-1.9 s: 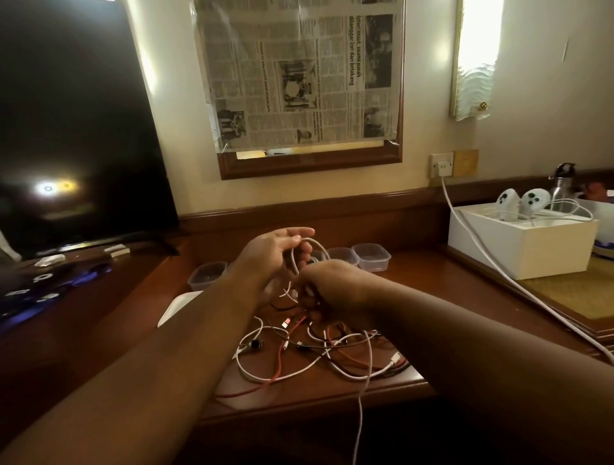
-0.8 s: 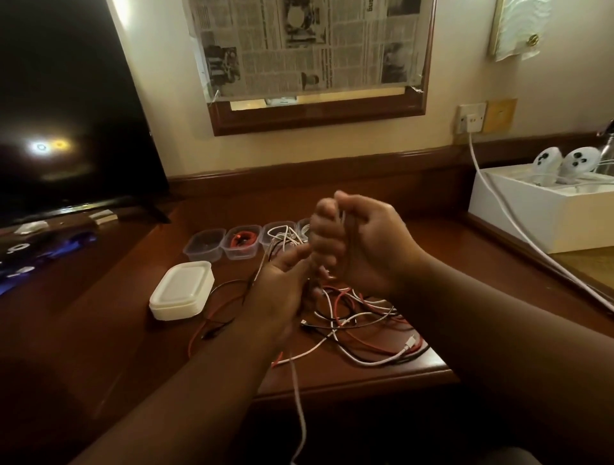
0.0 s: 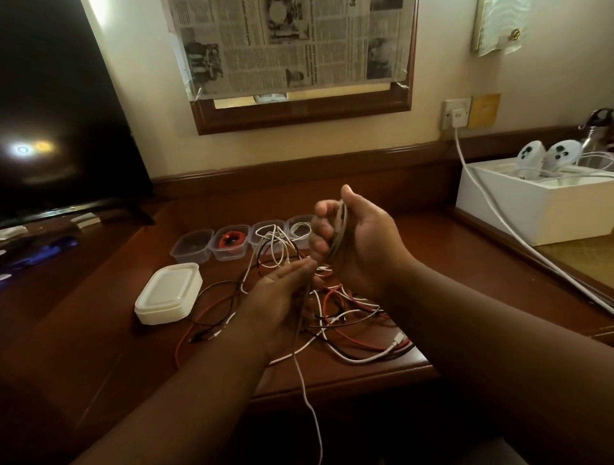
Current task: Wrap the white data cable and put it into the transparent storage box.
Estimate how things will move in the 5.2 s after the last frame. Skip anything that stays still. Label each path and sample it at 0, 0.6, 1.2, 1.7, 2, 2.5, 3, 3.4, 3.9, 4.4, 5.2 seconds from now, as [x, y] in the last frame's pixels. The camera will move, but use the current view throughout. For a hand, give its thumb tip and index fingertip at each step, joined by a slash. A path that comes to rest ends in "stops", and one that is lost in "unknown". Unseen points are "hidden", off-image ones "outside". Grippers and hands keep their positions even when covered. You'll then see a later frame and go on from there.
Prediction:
white data cable: [335, 235] [313, 280] [288, 289] [324, 243] [310, 271] [335, 228] [320, 243] [327, 219] [291, 269] [334, 213] [310, 255]
left hand: [321, 267]/[326, 266] [315, 276]/[298, 273] [280, 226]/[288, 240] [311, 276]/[308, 283] [304, 258]/[298, 262] [310, 266]/[316, 272] [304, 246]/[309, 244] [307, 273]/[325, 260] [260, 239]/[273, 235] [313, 266]/[327, 262] [308, 243]/[312, 264]
right hand: [339, 187]/[314, 217] [293, 239]/[307, 304] [272, 250]/[236, 274] [295, 254]/[319, 270] [295, 226]/[310, 285] [296, 236]/[317, 257] [356, 181]/[299, 230] [310, 213]/[294, 216] [283, 256]/[295, 290] [318, 203]/[299, 212] [292, 227]/[323, 278]

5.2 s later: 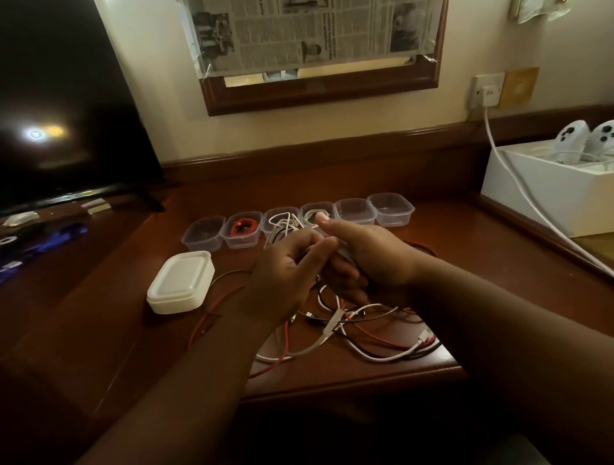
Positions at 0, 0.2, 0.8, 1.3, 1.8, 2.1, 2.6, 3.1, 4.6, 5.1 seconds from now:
white data cable: [336, 249] [349, 302] [340, 245] [336, 254] [341, 246] [344, 236] [346, 232] [342, 233] [361, 219] [347, 218]
left hand: [334, 236]/[335, 258] [332, 220]/[324, 243] [339, 215]/[338, 232] [336, 225]/[334, 247] [325, 234]/[335, 228] [331, 226]/[334, 224] [341, 232]/[348, 232] [334, 238]/[339, 217] [311, 208]/[345, 213] [335, 227]/[328, 217]
right hand: [315, 217]/[351, 275] [324, 200]/[329, 251] [343, 216]/[332, 229] [333, 238]/[334, 245] [343, 230]/[345, 242] [351, 220]/[347, 235] [351, 219]/[348, 227] [348, 222]/[351, 229] [373, 213]/[363, 221] [359, 214]/[351, 221]

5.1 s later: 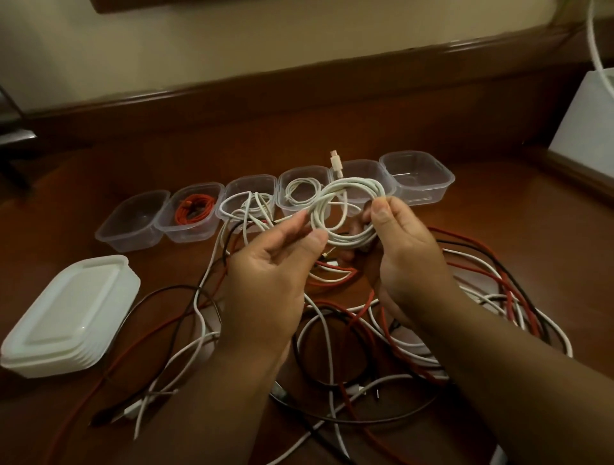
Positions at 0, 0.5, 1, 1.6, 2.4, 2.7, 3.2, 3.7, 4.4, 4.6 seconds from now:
white data cable: [347, 211] [332, 222] [313, 239] [331, 223] [325, 208] [330, 211] [315, 218] [319, 234] [324, 237] [322, 233]
left hand: [323, 236]/[311, 208] [321, 242]/[310, 215] [313, 270]/[311, 213] [314, 254]/[308, 201] [310, 230]/[306, 213] [297, 220]/[304, 220] [310, 236]/[317, 232] [324, 248]/[316, 229] [331, 252]/[340, 237] [326, 249]/[333, 239]
right hand: [372, 200]/[355, 217] [345, 209]/[329, 221] [333, 231]/[328, 228] [354, 213]/[346, 209] [341, 231]/[330, 229] [348, 218]/[337, 231] [330, 238]/[313, 240] [339, 230]/[328, 232] [342, 231]/[334, 213] [336, 231]/[328, 211]

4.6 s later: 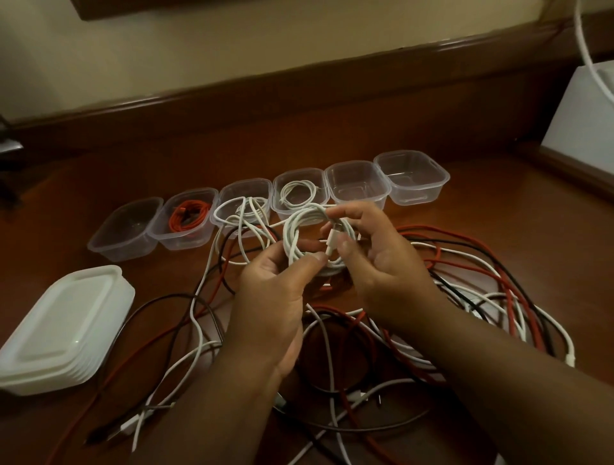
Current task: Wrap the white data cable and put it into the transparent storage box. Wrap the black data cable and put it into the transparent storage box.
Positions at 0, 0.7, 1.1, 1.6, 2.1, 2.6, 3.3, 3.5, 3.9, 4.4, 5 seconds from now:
white data cable: [318, 238] [327, 229] [318, 235] [288, 272] [283, 257] [289, 259] [356, 170] [352, 181] [357, 183] stops
black data cable: [336, 357] [336, 357] [336, 357] [336, 357] [336, 357] [336, 357] [336, 357] [336, 357] [336, 357] [336, 357] [327, 407]
left hand: [323, 253]/[330, 243] [284, 237]/[322, 228] [276, 227]/[293, 225] [248, 244]/[262, 243] [237, 238]/[258, 236] [218, 214]/[267, 235] [329, 216]/[317, 198] [320, 215]/[310, 202] [299, 201]/[300, 202] [339, 362]/[327, 348] [291, 425]/[295, 397]
right hand: [333, 235]/[324, 216] [334, 227]/[346, 228] [329, 243]/[339, 248] [296, 293]/[316, 297] [297, 288]/[308, 285] [310, 274]/[303, 284] [371, 161]/[377, 169] [366, 169]/[374, 172] [354, 191]/[354, 198] [392, 347]/[400, 345] [405, 434]/[395, 417]

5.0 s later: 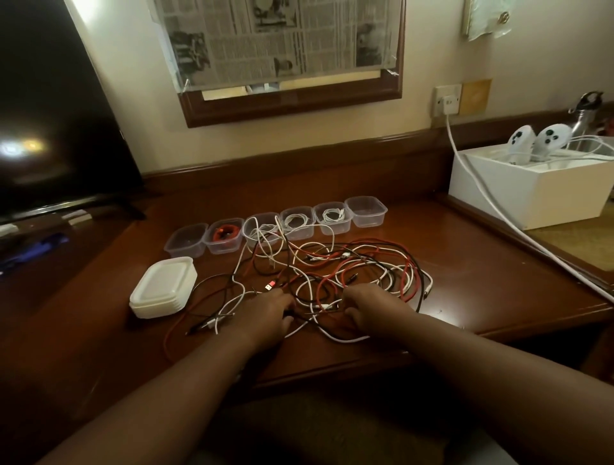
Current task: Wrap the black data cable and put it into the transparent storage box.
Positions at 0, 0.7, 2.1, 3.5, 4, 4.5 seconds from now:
black data cable: [312, 309] [304, 289] [375, 246] [344, 237] [361, 187] [329, 191]
left hand: [294, 315]/[296, 307] [296, 294]/[285, 291] [355, 231]/[353, 233] [312, 224]/[314, 227] [288, 232]/[287, 243] [315, 153]/[317, 162]
right hand: [346, 310]/[343, 306] [314, 323]/[320, 308] [385, 284]/[400, 282] [347, 261]/[356, 254] [377, 147]/[364, 160] [302, 200]/[313, 192]

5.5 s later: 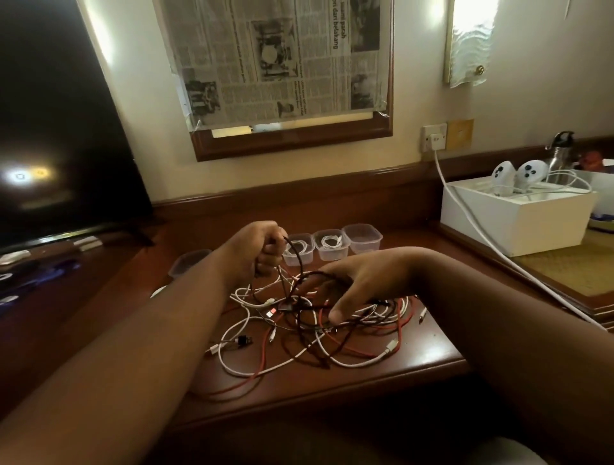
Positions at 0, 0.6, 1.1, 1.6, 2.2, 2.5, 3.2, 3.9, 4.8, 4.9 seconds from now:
black data cable: [303, 292] [322, 271] [314, 253] [298, 263] [319, 273] [322, 249] [324, 234] [327, 236] [323, 260] [326, 259]
left hand: [281, 241]/[278, 239] [309, 235]/[322, 239] [311, 248]/[323, 255] [294, 252]/[294, 255] [300, 256]/[295, 264] [315, 268]/[321, 275] [306, 268]/[317, 271] [317, 277]/[326, 274] [316, 282]/[324, 282] [314, 283]/[319, 288]
right hand: [329, 321]/[300, 294] [281, 262]/[290, 267] [314, 209]/[303, 222] [299, 251]/[319, 278] [306, 243]/[316, 287] [325, 212]/[283, 219] [346, 202]/[295, 216] [366, 200]/[306, 219] [327, 221]/[304, 252] [325, 219]/[312, 256]

